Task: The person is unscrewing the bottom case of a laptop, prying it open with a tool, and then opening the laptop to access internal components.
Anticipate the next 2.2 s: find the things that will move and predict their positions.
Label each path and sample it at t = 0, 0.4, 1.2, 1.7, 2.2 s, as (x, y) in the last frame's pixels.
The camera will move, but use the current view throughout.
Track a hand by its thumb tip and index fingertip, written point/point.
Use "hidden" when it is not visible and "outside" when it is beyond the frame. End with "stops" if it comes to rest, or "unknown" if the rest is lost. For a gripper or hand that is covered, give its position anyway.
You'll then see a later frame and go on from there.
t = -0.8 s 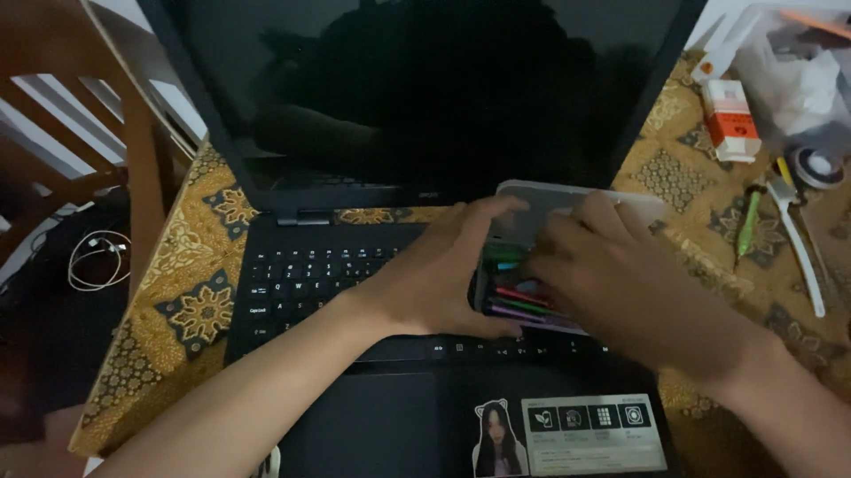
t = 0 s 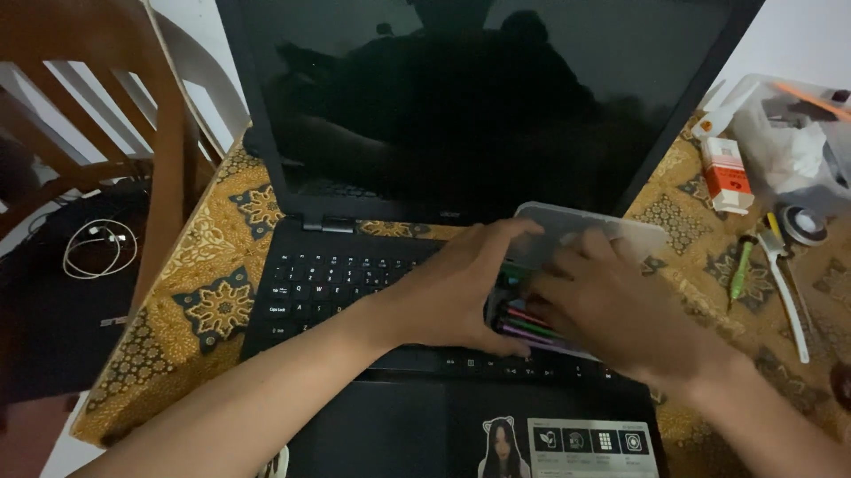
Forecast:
clear plastic tool case with hinged lid: (574, 281) (569, 287) (564, 283) (564, 282) (550, 269)
left hand: (527, 358)/(538, 232) (524, 356)/(539, 233) (512, 353)/(537, 232) (522, 353)/(539, 232) (507, 339)/(524, 226)
right hand: (537, 314)/(533, 303) (525, 310)/(538, 305) (514, 309)/(519, 316) (523, 311)/(521, 317) (507, 311)/(505, 309)

